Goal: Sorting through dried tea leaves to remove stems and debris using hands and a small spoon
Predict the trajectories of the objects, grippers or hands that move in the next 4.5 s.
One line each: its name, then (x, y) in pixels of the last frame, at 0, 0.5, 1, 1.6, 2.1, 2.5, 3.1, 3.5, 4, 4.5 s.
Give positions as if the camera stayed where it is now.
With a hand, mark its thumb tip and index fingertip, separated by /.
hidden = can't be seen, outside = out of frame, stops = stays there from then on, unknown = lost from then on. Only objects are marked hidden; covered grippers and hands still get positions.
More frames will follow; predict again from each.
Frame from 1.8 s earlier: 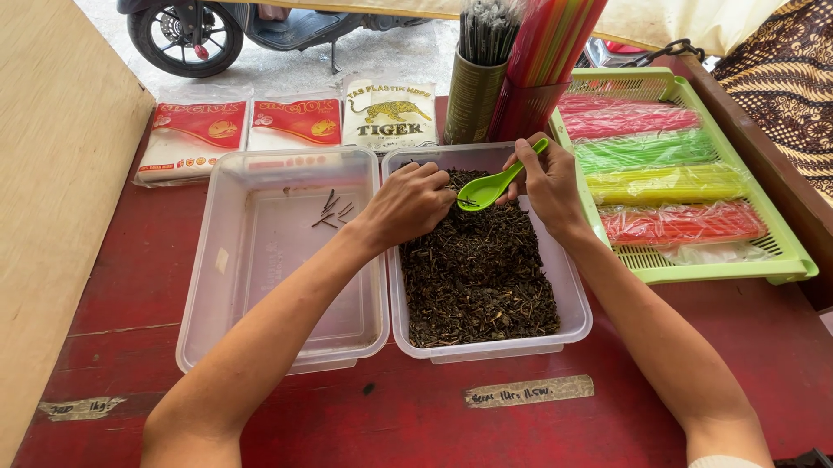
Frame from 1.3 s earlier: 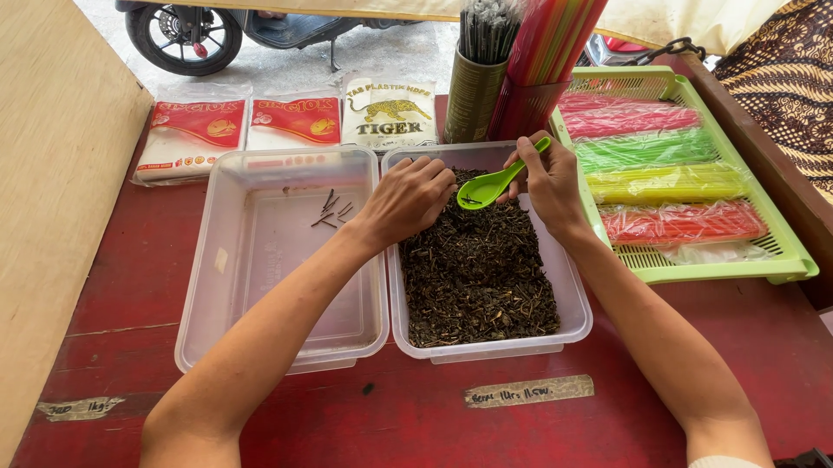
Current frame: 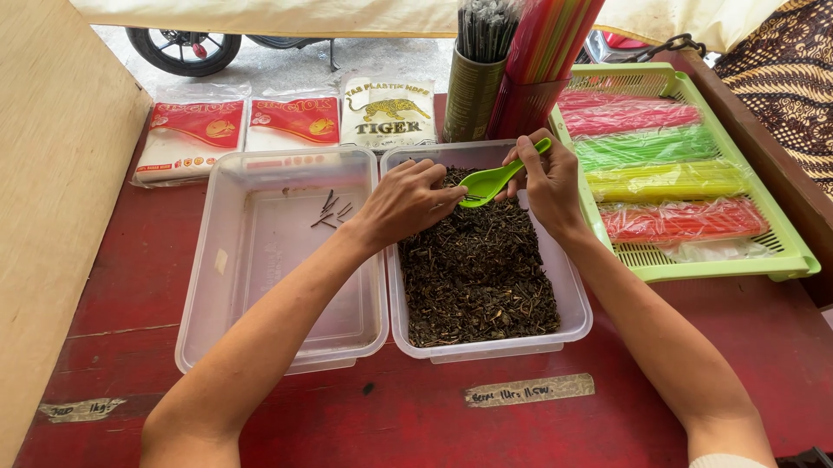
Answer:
small green plastic spoon: (496, 179) (495, 178) (495, 178) (503, 177) (491, 188) (485, 189) (475, 188) (467, 197) stops
small bunch of thin dark tea stems: (471, 198) (469, 199) (465, 200) (455, 185) hidden hidden hidden (466, 174) stops
left hand: (456, 194)/(458, 192) (459, 202)/(462, 199) (456, 202)/(457, 202) (450, 189)/(447, 187) (454, 199)/(449, 197) (451, 187)/(447, 188) (448, 173)/(451, 173) (454, 180)/(458, 178) stops
right hand: (525, 135)/(513, 157) (528, 136)/(516, 158) (527, 136)/(514, 158) (533, 137)/(521, 160) (509, 153)/(502, 176) (500, 163)/(494, 178) (488, 171)/(483, 176) (471, 187)/(469, 189) stops

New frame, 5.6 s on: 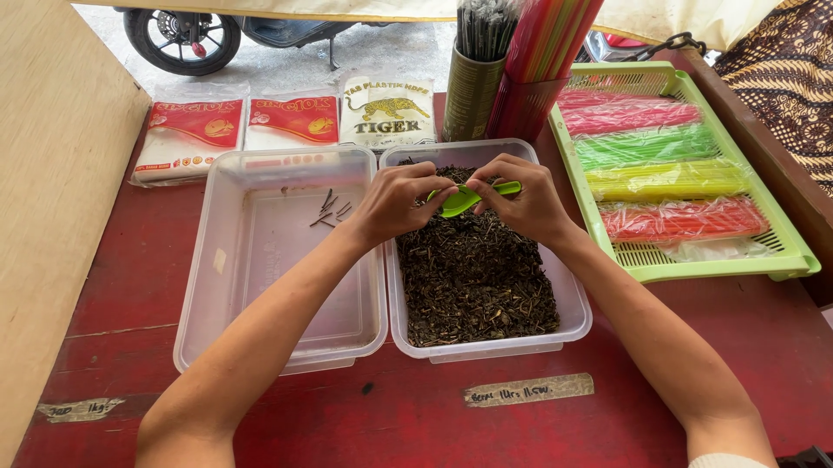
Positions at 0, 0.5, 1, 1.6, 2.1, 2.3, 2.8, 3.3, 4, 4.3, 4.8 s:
small green plastic spoon: (471, 195) (471, 196) (468, 197) (471, 198) (471, 199) (470, 199) (469, 198) (469, 194) (481, 180) (464, 174) (467, 182)
small bunch of thin dark tea stems: (462, 186) (462, 186) (457, 172) (463, 174) (467, 174) (466, 173) (465, 173) (444, 150) (436, 145) stops
left hand: (450, 188)/(452, 190) (451, 187)/(454, 187) (449, 175)/(451, 177) (450, 180)/(459, 174) (453, 182)/(462, 170) (453, 181)/(462, 171) (452, 181)/(461, 175) (437, 156)/(443, 156) (433, 149)/(435, 151) stops
right hand: (474, 183)/(470, 185) (472, 185)/(470, 187) (471, 186)/(466, 180) (470, 184)/(467, 187) (473, 185)/(470, 189) (473, 185)/(470, 189) (474, 184)/(469, 188) (471, 184)/(469, 179) (487, 164)/(484, 154) (472, 191)/(456, 190) (473, 185)/(473, 174)

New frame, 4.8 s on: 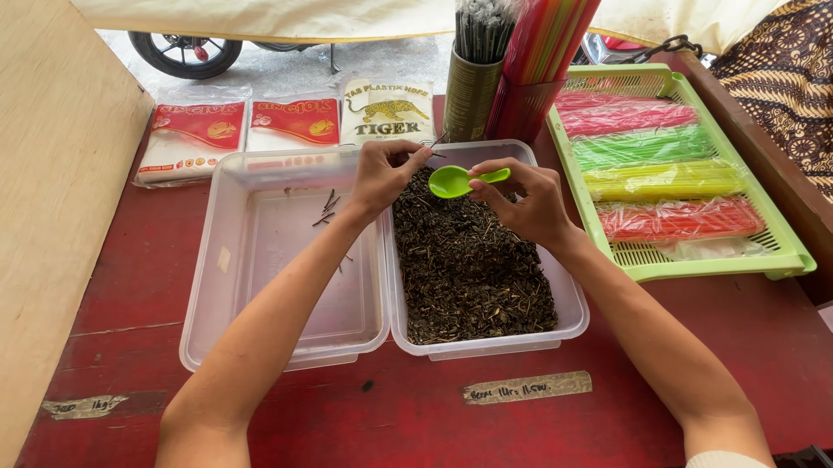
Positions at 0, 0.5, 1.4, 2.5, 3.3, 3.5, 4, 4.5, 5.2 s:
small green plastic spoon: (466, 181) (467, 196) (459, 191) (481, 161) (479, 163) (484, 161) (488, 164) (485, 169) (476, 179)
right hand: (472, 183)/(472, 172) (473, 188)/(472, 172) (465, 186)/(469, 181) (491, 157)/(496, 159) (487, 159)/(494, 160) (490, 154)/(499, 157) (499, 149)/(502, 155) (496, 151)/(500, 158) (481, 164)/(487, 170)

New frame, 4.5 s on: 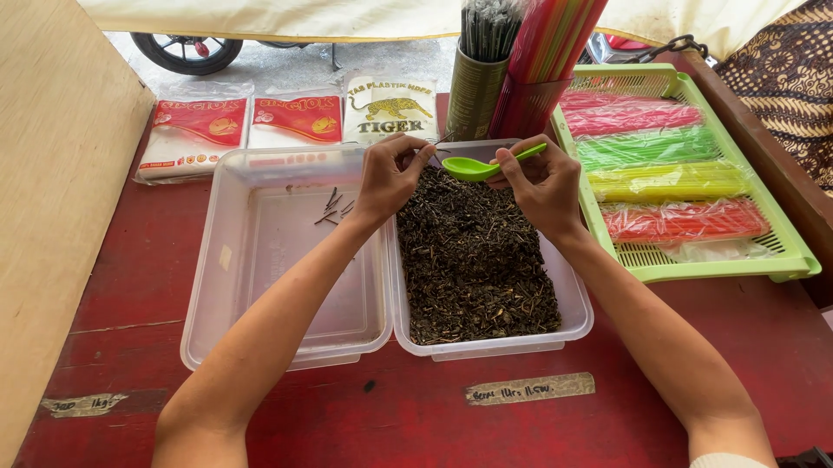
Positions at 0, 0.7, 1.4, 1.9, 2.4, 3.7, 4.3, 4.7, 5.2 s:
small green plastic spoon: (489, 168) (481, 178) (477, 182) (478, 183) (499, 158) (486, 166) (483, 167) (498, 166) (499, 161)
small bunch of thin dark tea stems: (439, 146) (436, 149) (332, 226) (344, 236) (346, 236) hidden hidden hidden hidden
left hand: (434, 149)/(435, 153) (432, 150)/(433, 152) (326, 225)/(327, 227) (334, 232)/(336, 235) (389, 175)/(393, 168) (444, 183)/(454, 175) (445, 180)/(450, 176) (444, 175)/(444, 170) (439, 166)/(452, 144)
right hand: (501, 150)/(504, 157) (486, 163)/(492, 169) (484, 168)/(488, 171) (485, 168)/(489, 172) (506, 156)/(499, 158) (488, 169)/(486, 166) (488, 171)/(486, 168) (499, 165)/(495, 164) (495, 173)/(493, 167)

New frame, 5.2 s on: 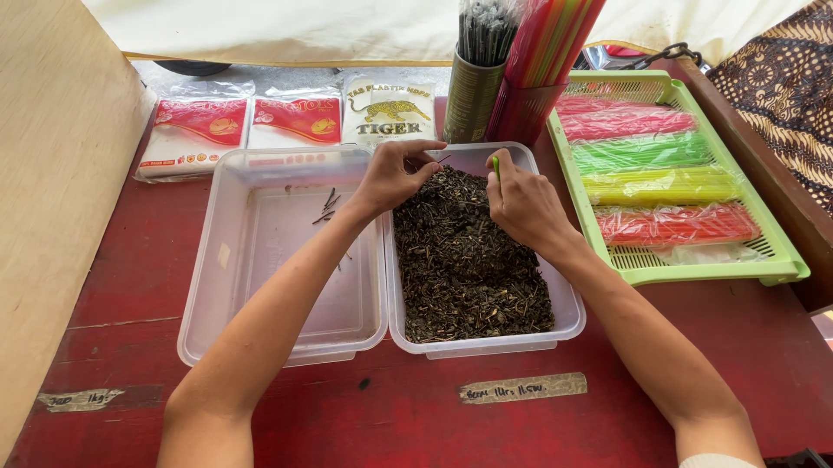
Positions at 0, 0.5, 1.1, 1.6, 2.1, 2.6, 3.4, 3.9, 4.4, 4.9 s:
small green plastic spoon: (495, 164) (495, 182) (500, 170) (501, 178) (501, 173) (487, 176) (460, 182) (499, 164) (477, 202) (469, 207)
right hand: (491, 175)/(488, 170) (498, 167)/(495, 152) (502, 152)/(498, 136) (505, 159)/(499, 152) (508, 163)/(500, 160) (491, 166)/(486, 160) (470, 194)/(463, 192) (517, 157)/(511, 147) (491, 169)/(483, 159) (481, 174)/(473, 168)

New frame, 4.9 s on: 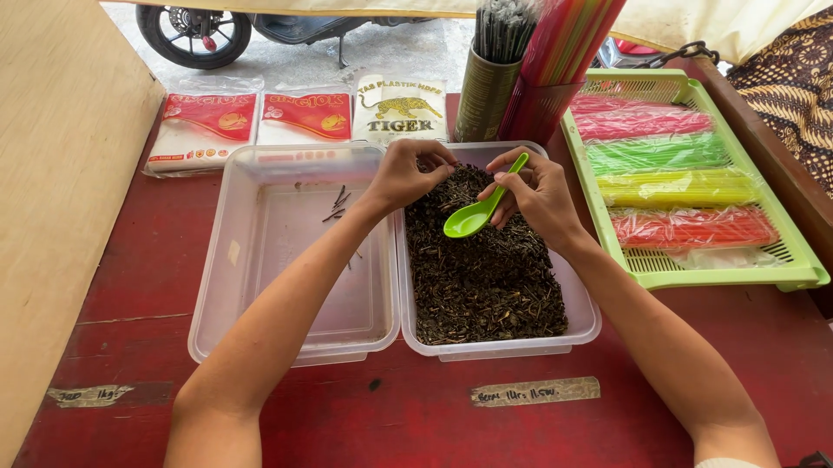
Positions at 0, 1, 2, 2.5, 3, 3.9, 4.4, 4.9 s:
small green plastic spoon: (484, 208) (483, 206) (495, 187) (500, 174) (501, 175) (503, 170) stops
pinch of brown tea stems and leaf bits: hidden hidden (462, 197) (466, 181) (470, 184) (466, 178) stops
left hand: (452, 168)/(458, 161) (452, 197)/(453, 187) (452, 175)/(453, 166) (453, 179)/(454, 169) (460, 189)/(458, 180) (456, 189)/(461, 175) (457, 178)/(461, 169) (462, 187)/(469, 164)
right hand: (497, 175)/(488, 168) (497, 174)/(490, 168) (519, 157)/(513, 156) (527, 152)/(522, 153) (526, 154)/(522, 153) (529, 153)/(523, 153) (520, 156)/(512, 158) (516, 156)/(510, 159)

